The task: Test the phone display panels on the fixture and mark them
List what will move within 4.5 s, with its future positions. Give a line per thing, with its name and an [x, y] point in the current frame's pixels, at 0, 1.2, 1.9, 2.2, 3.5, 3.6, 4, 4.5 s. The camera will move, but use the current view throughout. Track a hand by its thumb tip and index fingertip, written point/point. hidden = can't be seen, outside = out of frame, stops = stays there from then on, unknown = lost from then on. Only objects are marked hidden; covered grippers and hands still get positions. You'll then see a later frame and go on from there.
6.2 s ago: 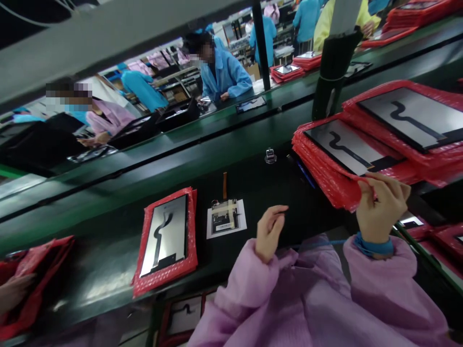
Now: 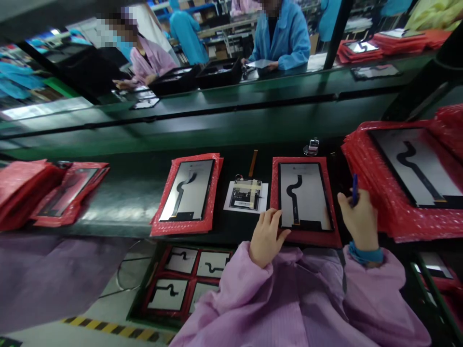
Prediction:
blue pen: [354, 190] [336, 185] stops
orange test ribbon cable: [253, 163] [253, 163] [253, 155] [257, 158] [262, 173] [261, 173] [262, 173] [268, 178]
left hand: [288, 227]/[283, 211] [258, 172]/[252, 166] [255, 153]/[256, 157] [260, 156]/[261, 159] [265, 170]/[265, 177] [265, 170]/[264, 178] [265, 171]/[264, 178] [268, 177]/[268, 182]
right hand: [339, 193]/[347, 193] [290, 192]/[283, 183] [281, 190]/[285, 168] [283, 188]/[282, 166] [283, 188]/[288, 166] [283, 188]/[288, 166] [280, 186]/[284, 162] [275, 181]/[279, 188]

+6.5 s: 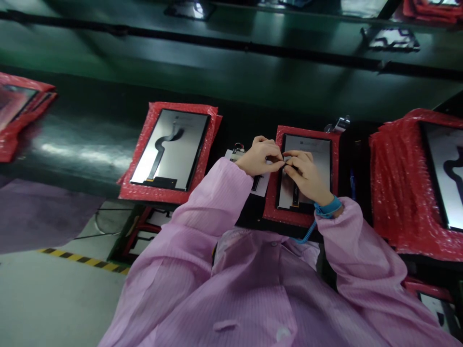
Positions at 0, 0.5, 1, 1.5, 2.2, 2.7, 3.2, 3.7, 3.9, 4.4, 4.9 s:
display panel with black flex cable: [305, 173] [305, 173] [305, 173] [306, 175] [278, 167] [266, 158] [280, 161] [293, 163] stops
orange test ribbon cable: [275, 159] [264, 147] [264, 147] [264, 147] hidden hidden hidden hidden hidden hidden hidden
left hand: [282, 163]/[278, 167] [251, 168]/[254, 164] [253, 185]/[259, 176] [279, 203]/[287, 191] [263, 142]/[276, 138] [259, 148]/[261, 132] unknown
right hand: [284, 166]/[285, 172] [304, 153]/[298, 147] [321, 148]/[315, 144] [320, 205]/[326, 193] [302, 203]/[299, 173] [270, 198]/[269, 172] [282, 196]/[293, 168] [263, 190]/[308, 129] [268, 173]/[282, 143] [291, 201]/[300, 181] [430, 154]/[438, 121]

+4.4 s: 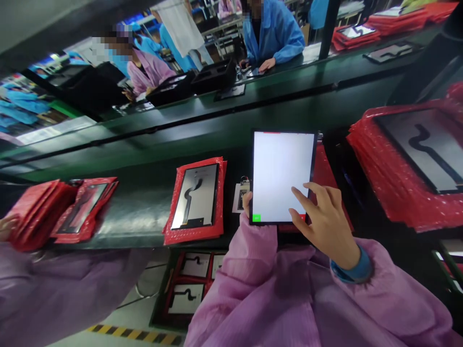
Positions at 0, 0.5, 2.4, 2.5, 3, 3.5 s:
right hand: [290, 208]/[292, 190] [351, 148]/[353, 126] unknown

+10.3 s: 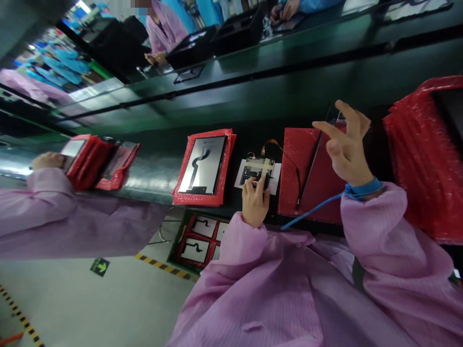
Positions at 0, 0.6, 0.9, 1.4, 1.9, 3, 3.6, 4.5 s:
display panel with black flex cable: [315, 159] [315, 165] [313, 171] [315, 170] [336, 168] [318, 169] [318, 169] [321, 166]
orange test ribbon cable: [270, 143] [270, 143] [270, 143] [270, 143] [270, 143] [281, 159] [281, 160] [270, 140]
left hand: [266, 188]/[265, 177] [267, 188]/[270, 176] [268, 188]/[270, 176] [271, 189]/[271, 176] [285, 205]/[285, 181] [281, 161]/[281, 168] [283, 161]/[283, 167] [292, 188]/[295, 164]
right hand: [329, 144]/[311, 125] [331, 144]/[315, 125] [339, 145]/[321, 124] [333, 144]/[321, 124] [361, 168]/[373, 134] [290, 163]/[287, 165] [285, 161]/[292, 166] [345, 127]/[341, 130]

